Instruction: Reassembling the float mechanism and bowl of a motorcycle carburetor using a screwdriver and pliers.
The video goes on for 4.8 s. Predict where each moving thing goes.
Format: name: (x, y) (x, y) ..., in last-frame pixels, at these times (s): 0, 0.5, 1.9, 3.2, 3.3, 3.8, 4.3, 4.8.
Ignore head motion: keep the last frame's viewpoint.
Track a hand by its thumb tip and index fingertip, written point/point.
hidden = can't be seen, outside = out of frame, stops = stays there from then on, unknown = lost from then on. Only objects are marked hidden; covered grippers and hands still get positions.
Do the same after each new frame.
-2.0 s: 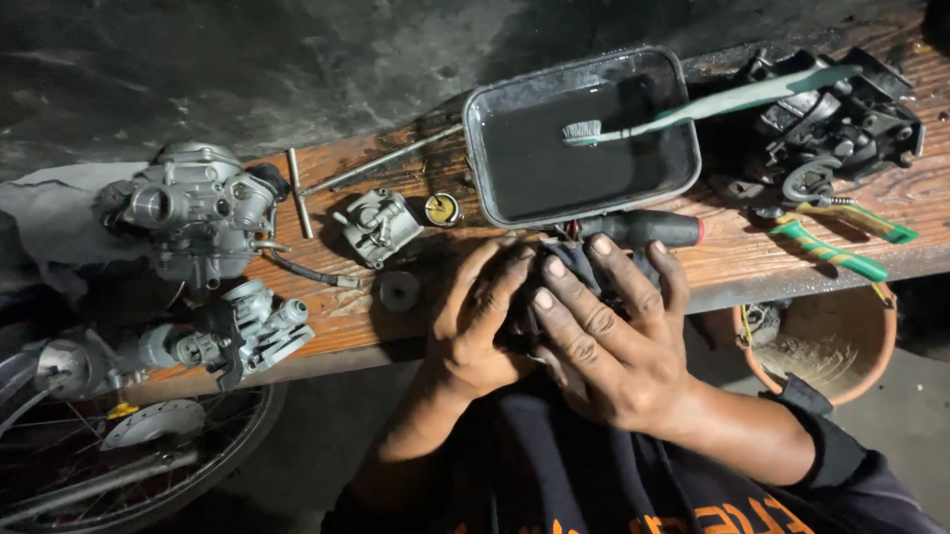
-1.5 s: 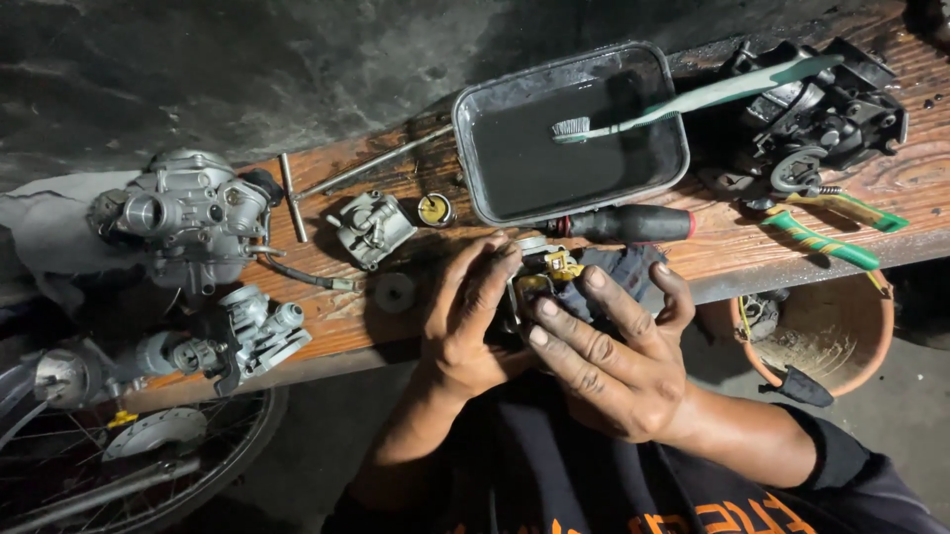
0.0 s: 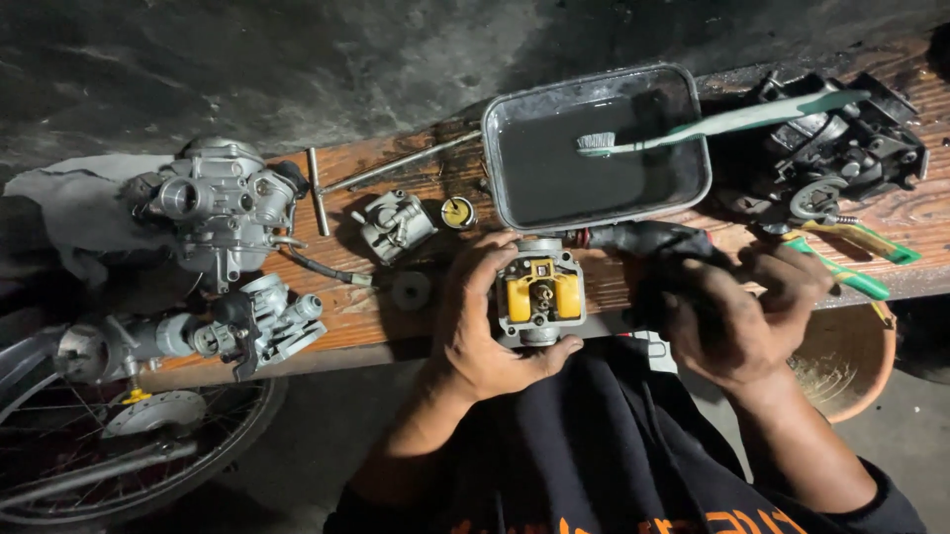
dark blue rag: (690, 282) (698, 272) (743, 263) (636, 186) (634, 187) (627, 222) (621, 209) (627, 251)
gray metal float bowl: (395, 225) (395, 225) (369, 201) (611, 118) (611, 112) (621, 106) (606, 109) (627, 109)
left hand: (579, 343)/(510, 250) (571, 348)/(490, 249) (406, 216)/(358, 163) (623, 128)/(619, 79) (623, 128)/(619, 73) (627, 132)/(624, 55) (613, 140)/(609, 61) (637, 166)/(626, 63)
right hand: (681, 289)/(702, 272) (690, 300)/(750, 281) (774, 287)/(824, 249) (628, 187)/(627, 117) (633, 189)/(625, 125) (642, 170)/(629, 166) (637, 205)/(624, 116) (635, 173)/(635, 181)

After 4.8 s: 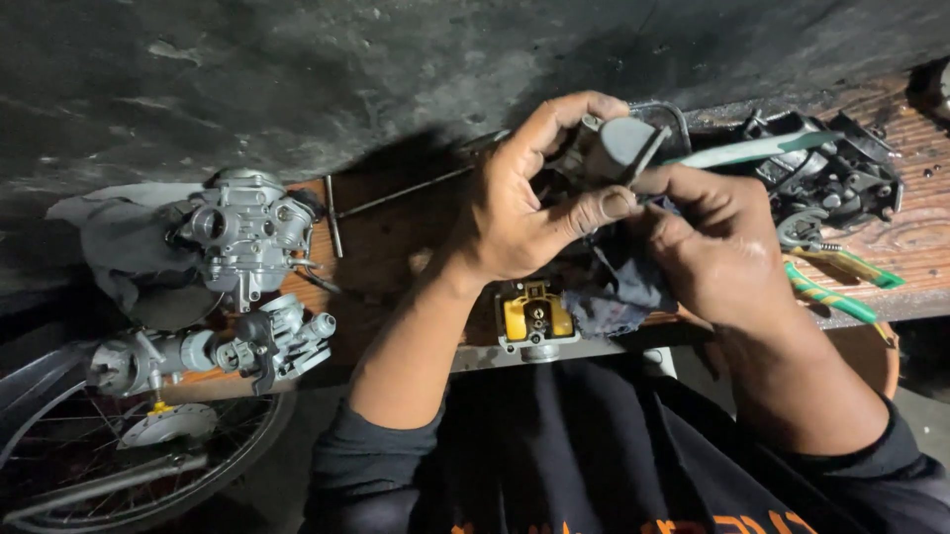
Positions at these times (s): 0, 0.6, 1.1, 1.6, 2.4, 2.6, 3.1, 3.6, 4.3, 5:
dark blue rag: (620, 279) (684, 272) (621, 240) (625, 254) (649, 201) (638, 213) (641, 194) (643, 229) (650, 271) (688, 238)
gray metal float bowl: (616, 156) (590, 151) (606, 168) (620, 176) (599, 180) (597, 171) (596, 189) (601, 170) (627, 187) (623, 183)
left hand: (625, 207)/(614, 116) (583, 183)/(581, 99) (614, 203)/(611, 121) (629, 217)/(626, 132) (625, 210)/(620, 118) (617, 190)/(604, 108) (613, 197)/(620, 108) (599, 184)/(583, 89) (639, 221)/(631, 115) (625, 229)/(617, 118)
right hand: (627, 208)/(627, 215) (718, 223)/(686, 199) (623, 225)/(626, 172) (665, 231)/(653, 192) (619, 218)/(638, 144) (625, 239)/(630, 181) (603, 222)/(636, 135) (636, 255)/(636, 200) (661, 225)/(666, 215) (732, 234)/(739, 160)

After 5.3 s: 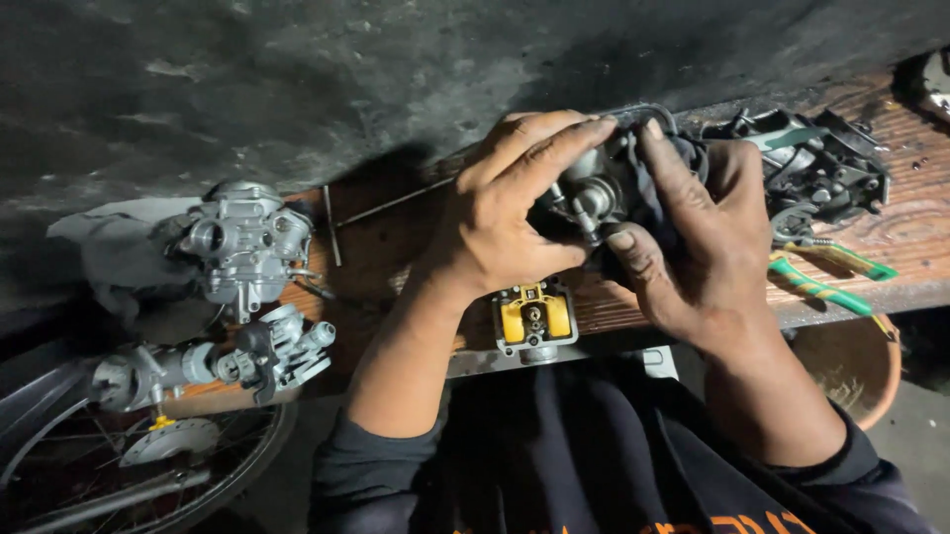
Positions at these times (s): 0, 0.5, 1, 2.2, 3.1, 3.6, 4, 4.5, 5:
dark blue rag: (661, 200) (662, 207) (674, 220) (659, 219) (654, 205) (673, 222) (658, 212) (680, 221) (668, 234)
gray metal float bowl: (600, 185) (602, 176) (603, 176) (598, 165) (604, 168) (606, 171) (604, 171) (599, 170) (625, 193)
left hand: (591, 216)/(602, 124) (617, 223)/(600, 121) (606, 217)/(593, 118) (613, 207)/(581, 109) (602, 226)/(591, 119) (614, 217)/(597, 119) (600, 227)/(596, 125) (592, 212)/(593, 115) (609, 232)/(596, 126)
right hand: (626, 234)/(659, 127) (642, 212)/(657, 178) (673, 265)/(673, 210) (619, 239)/(627, 200) (627, 249)/(637, 186) (688, 262)/(672, 205) (648, 258)/(638, 213) (694, 234)/(701, 212) (655, 233)/(672, 179)

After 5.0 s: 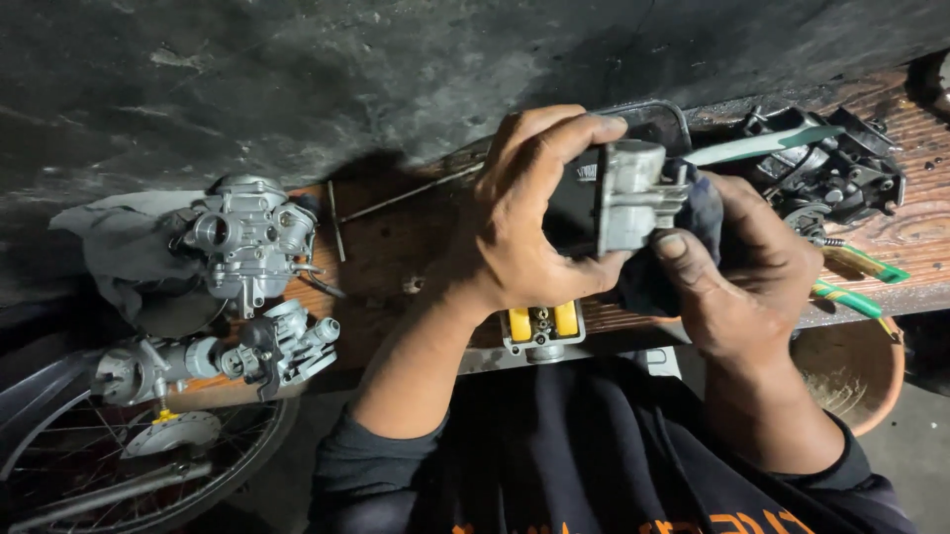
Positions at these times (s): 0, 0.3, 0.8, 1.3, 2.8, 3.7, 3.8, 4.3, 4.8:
dark blue rag: (680, 237) (704, 217) (657, 194) (660, 177) (655, 175) (633, 206) (636, 220) (647, 282) (757, 238)
gray metal float bowl: (638, 196) (643, 189) (612, 186) (617, 191) (629, 194) (613, 181) (613, 182) (609, 161) (645, 223)
left hand: (620, 235)/(611, 129) (640, 226)/(614, 123) (636, 238)/(615, 132) (629, 228)/(618, 134) (632, 213)/(634, 149) (629, 219)/(613, 129) (626, 227)/(606, 124) (618, 225)/(563, 102) (610, 289)/(637, 144)
right hand: (667, 236)/(685, 182) (730, 215)/(734, 175) (622, 255)/(641, 184) (632, 227)/(656, 126) (637, 213)/(634, 138) (624, 219)/(643, 160) (606, 246)/(630, 176) (660, 323)/(646, 249) (856, 248)/(783, 213)

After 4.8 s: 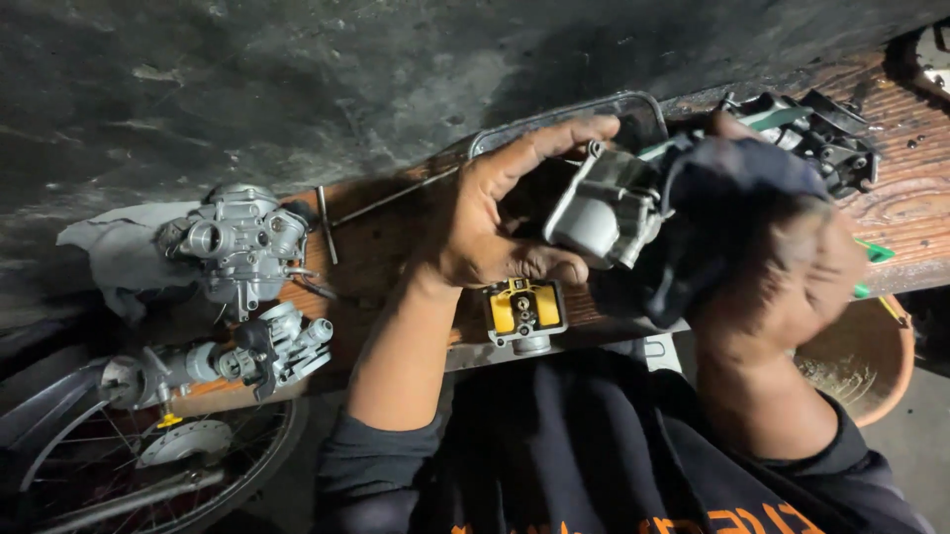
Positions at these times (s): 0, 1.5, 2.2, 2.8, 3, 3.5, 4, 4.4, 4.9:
dark blue rag: (712, 215) (642, 174) (647, 231) (649, 185) (635, 197) (657, 227) (662, 173) (670, 184) (667, 189)
gray metal float bowl: (606, 206) (596, 164) (617, 171) (601, 167) (600, 159) (611, 157) (607, 174) (604, 174) (590, 167)
left hand: (576, 273)/(595, 130) (604, 236)/(566, 109) (629, 237)/(579, 114) (621, 244)/(570, 115) (617, 241)/(571, 113) (618, 238)/(574, 109) (591, 247)/(583, 111) (572, 237)/(598, 110) (559, 229)/(576, 102)
right hand: (802, 217)/(739, 190) (649, 208)/(657, 117) (667, 218)/(666, 194) (645, 227)/(662, 149) (632, 206)/(632, 166) (680, 204)/(680, 194) (627, 237)/(666, 116) (612, 240)/(676, 128) (608, 224)/(675, 149)

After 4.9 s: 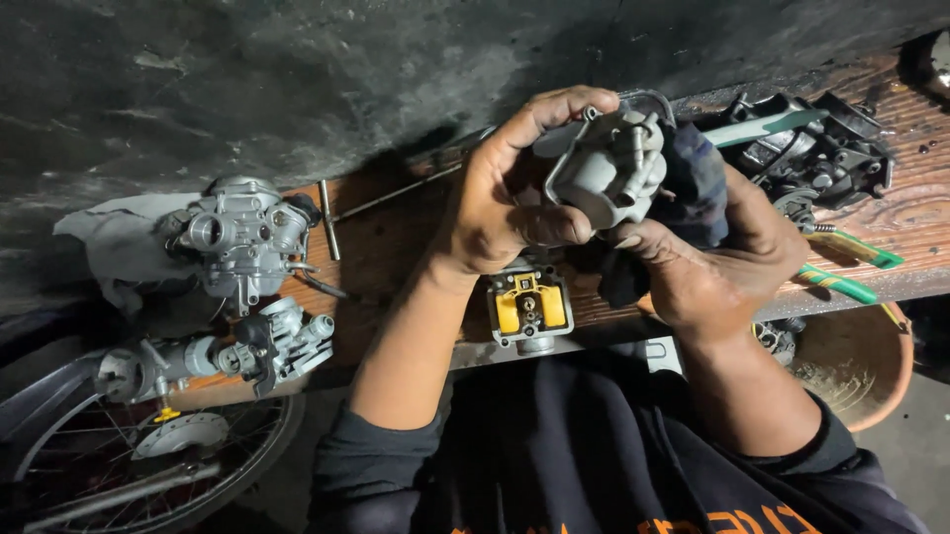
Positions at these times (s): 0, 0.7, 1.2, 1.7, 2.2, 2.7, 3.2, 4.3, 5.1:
dark blue rag: (686, 193) (693, 203) (682, 190) (637, 184) (667, 178) (615, 239) (623, 253) (681, 319) (703, 246)
gray metal float bowl: (609, 168) (610, 156) (566, 170) (567, 179) (566, 180) (574, 171) (585, 177) (592, 198) (563, 167)
left hand: (577, 231)/(598, 101) (613, 239)/(591, 95) (528, 202)/(591, 103) (563, 198)/(608, 127) (571, 207)/(610, 120) (580, 239)/(605, 112) (589, 256)/(606, 112) (636, 225)/(620, 132) (606, 255)/(572, 91)
right hand: (623, 226)/(695, 152) (676, 217)/(709, 145) (721, 201)/(719, 139) (627, 179)/(585, 165) (701, 182)/(677, 145) (622, 218)/(600, 192) (625, 254)/(602, 211) (695, 259)/(619, 215) (712, 256)/(731, 233)

